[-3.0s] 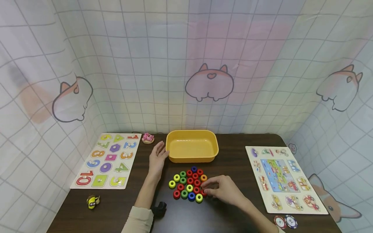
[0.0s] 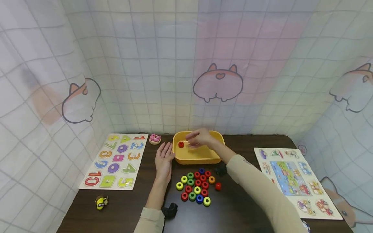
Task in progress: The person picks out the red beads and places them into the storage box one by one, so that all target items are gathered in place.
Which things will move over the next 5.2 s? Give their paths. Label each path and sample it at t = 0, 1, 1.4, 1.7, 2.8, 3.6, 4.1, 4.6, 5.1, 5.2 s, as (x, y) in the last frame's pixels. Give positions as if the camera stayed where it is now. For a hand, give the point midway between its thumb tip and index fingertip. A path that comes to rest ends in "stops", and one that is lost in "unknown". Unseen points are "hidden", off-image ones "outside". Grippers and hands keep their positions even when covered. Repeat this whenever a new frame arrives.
red bead: (218, 186) (217, 188) (210, 165) (196, 143) (186, 144) stops
red bead: (205, 185) (205, 185) (205, 185) (205, 185) (205, 185) (206, 186) (205, 176) (197, 148) (193, 144) (193, 143)
right hand: (187, 139) (215, 184) (208, 162) (195, 141) (193, 142) (204, 181) (203, 170) (196, 143) (193, 141) (192, 140)

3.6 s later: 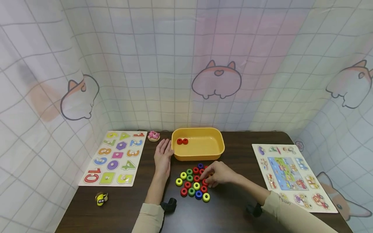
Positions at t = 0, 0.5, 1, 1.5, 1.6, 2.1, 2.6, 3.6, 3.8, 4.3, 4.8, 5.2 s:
red bead: (205, 182) (204, 173) (196, 145) (192, 141) stops
red bead: (203, 189) (203, 189) (203, 189) (203, 189) (203, 189) (203, 189) (204, 190) (200, 144) (199, 140) (196, 141) stops
right hand: (203, 177) (202, 167) (195, 140) (191, 138) (191, 138) (196, 147) (202, 183) (199, 140) (198, 136) (196, 136) (194, 161) (194, 173)

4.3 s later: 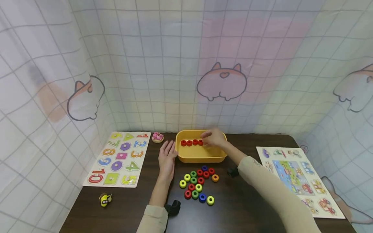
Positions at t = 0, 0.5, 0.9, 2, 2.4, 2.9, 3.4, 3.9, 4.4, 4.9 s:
red bead: (201, 181) (201, 181) (201, 180) (206, 144) (207, 139) (205, 142) stops
red bead: (191, 187) (191, 187) (191, 187) (191, 187) (191, 187) (191, 187) (191, 187) (191, 187) (190, 190) (189, 158)
right hand: (200, 138) (199, 163) (198, 175) (203, 141) (205, 136) (205, 138) (194, 157) (188, 181) (187, 181) (187, 152)

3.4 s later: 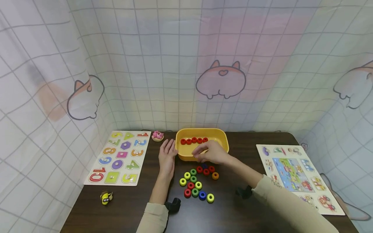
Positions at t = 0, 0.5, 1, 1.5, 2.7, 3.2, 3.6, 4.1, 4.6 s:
red bead: (191, 186) (190, 185) (190, 188) (188, 156) hidden (182, 149) stops
red bead: (187, 193) (187, 193) (187, 193) (187, 193) (187, 193) (187, 193) (185, 197) (187, 160) (189, 147)
right hand: (194, 155) (188, 180) (187, 180) (187, 150) (183, 153) (184, 186) (183, 189) (185, 155) (187, 142)

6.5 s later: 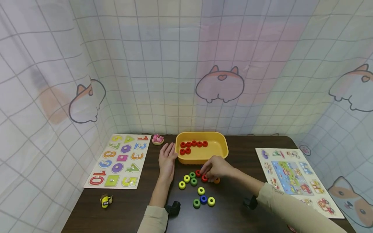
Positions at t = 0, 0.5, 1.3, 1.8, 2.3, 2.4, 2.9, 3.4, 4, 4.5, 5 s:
red bead: (205, 178) (199, 155) (193, 150) stops
red bead: (211, 172) (211, 172) (211, 172) (211, 172) (209, 174) (210, 175) (207, 157) (199, 149) stops
red bead: (198, 173) (198, 173) (198, 173) (198, 173) (198, 173) (198, 173) (198, 173) (198, 173) (198, 173) (199, 176) (200, 180)
right hand: (203, 173) (198, 150) (195, 145) (208, 160) (207, 169) (207, 170) (205, 152) (198, 144) (199, 151) (197, 171) (198, 174)

